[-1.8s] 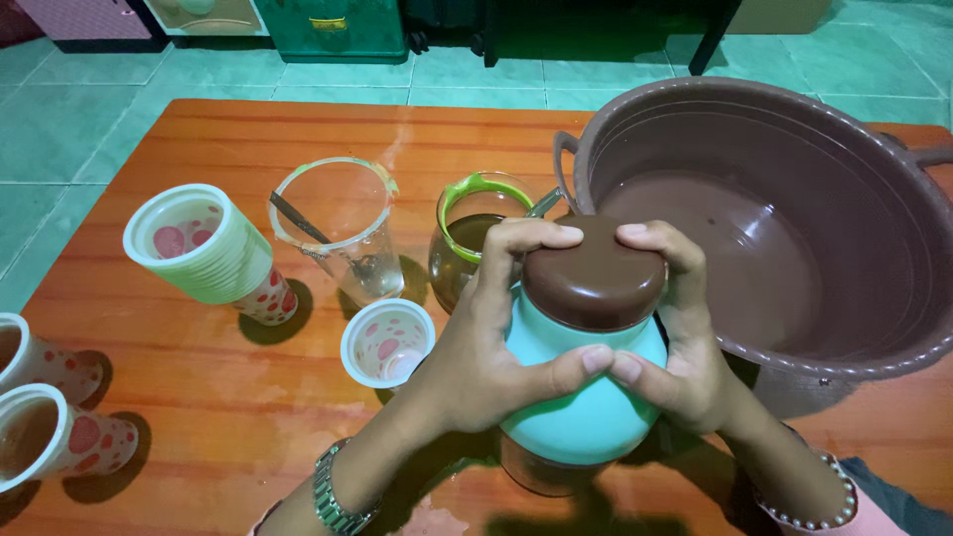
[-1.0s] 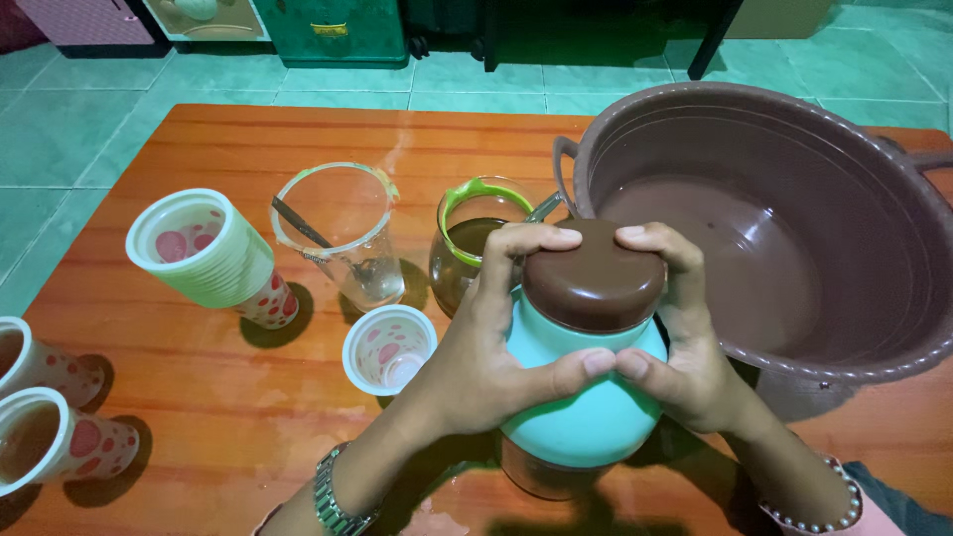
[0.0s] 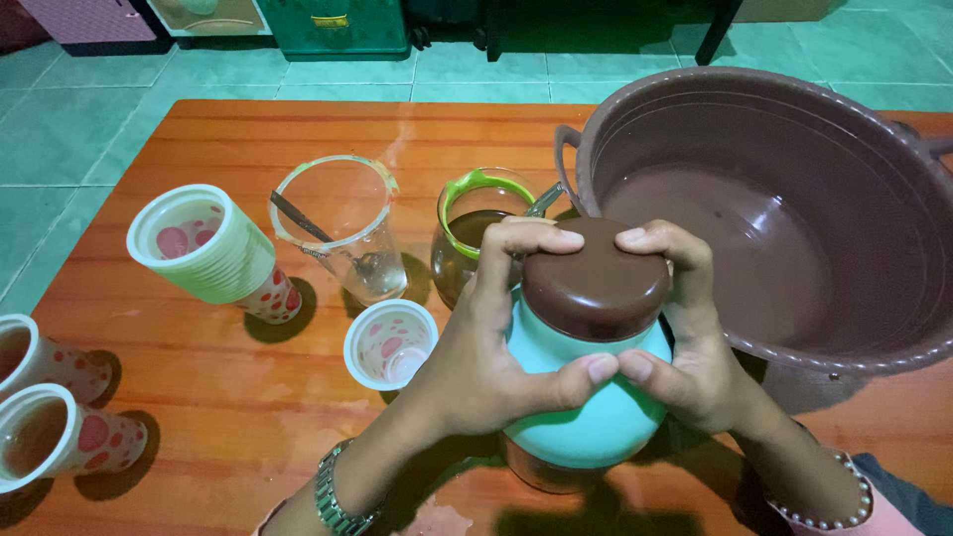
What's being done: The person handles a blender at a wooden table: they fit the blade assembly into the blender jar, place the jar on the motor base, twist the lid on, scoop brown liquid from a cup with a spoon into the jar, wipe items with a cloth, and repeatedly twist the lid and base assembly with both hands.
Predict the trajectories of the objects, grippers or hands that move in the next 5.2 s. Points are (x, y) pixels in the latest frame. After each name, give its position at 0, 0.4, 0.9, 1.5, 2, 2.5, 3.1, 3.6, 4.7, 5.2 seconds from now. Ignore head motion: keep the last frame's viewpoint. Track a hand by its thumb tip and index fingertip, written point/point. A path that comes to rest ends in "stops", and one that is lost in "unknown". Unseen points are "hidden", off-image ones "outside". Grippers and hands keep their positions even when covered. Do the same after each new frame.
left hand: (608, 373)/(561, 248) (609, 363)/(561, 246) (604, 368)/(561, 256) (531, 319)/(563, 244) (513, 312)/(556, 251) (552, 331)/(557, 246) (561, 342)/(560, 239) (527, 312)/(562, 245) (492, 260)/(455, 227) (476, 249)/(456, 227)

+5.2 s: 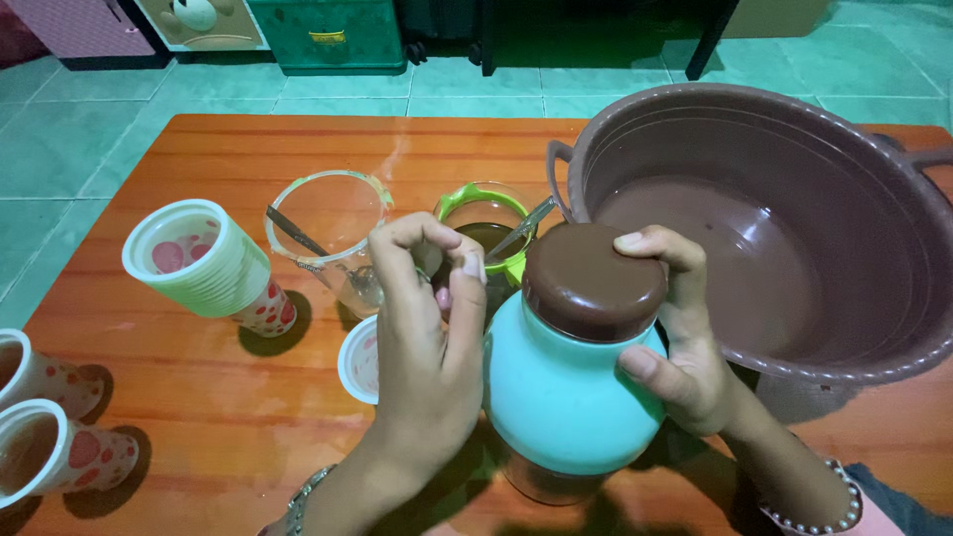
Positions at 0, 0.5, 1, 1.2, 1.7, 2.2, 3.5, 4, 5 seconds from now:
left hand: (468, 262)/(449, 241) (504, 261)/(433, 222) (505, 269)/(455, 233) (498, 270)/(469, 246) (487, 271)/(499, 276) (487, 266)/(485, 280) (504, 297)/(474, 274) (496, 272)/(468, 266) (471, 274)/(458, 280)

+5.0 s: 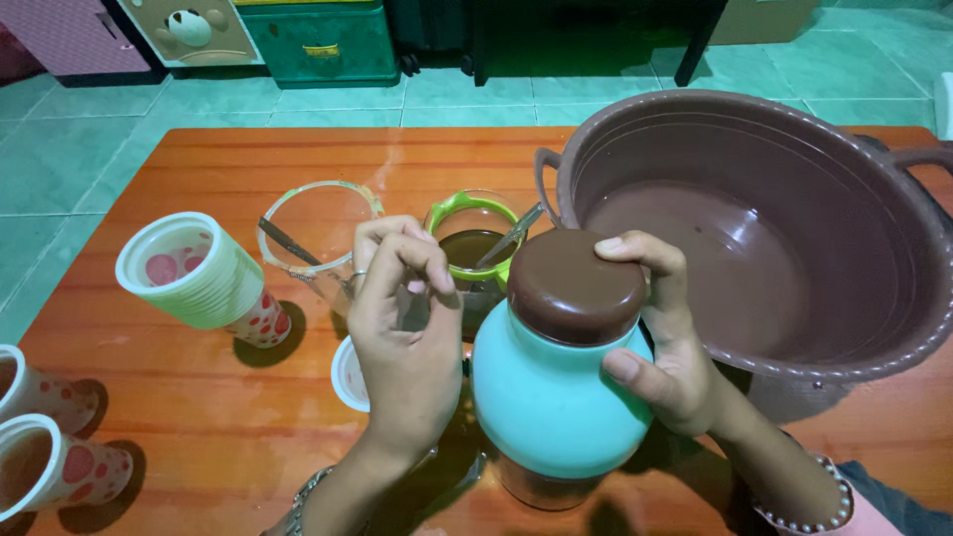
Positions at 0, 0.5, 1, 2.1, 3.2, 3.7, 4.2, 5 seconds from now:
left hand: (458, 279)/(444, 285) (425, 277)/(429, 287) (577, 370)/(555, 259) (597, 371)/(570, 278) (598, 375)/(567, 274) (598, 377)/(566, 277) (597, 382)/(569, 284) (593, 393)/(569, 290)

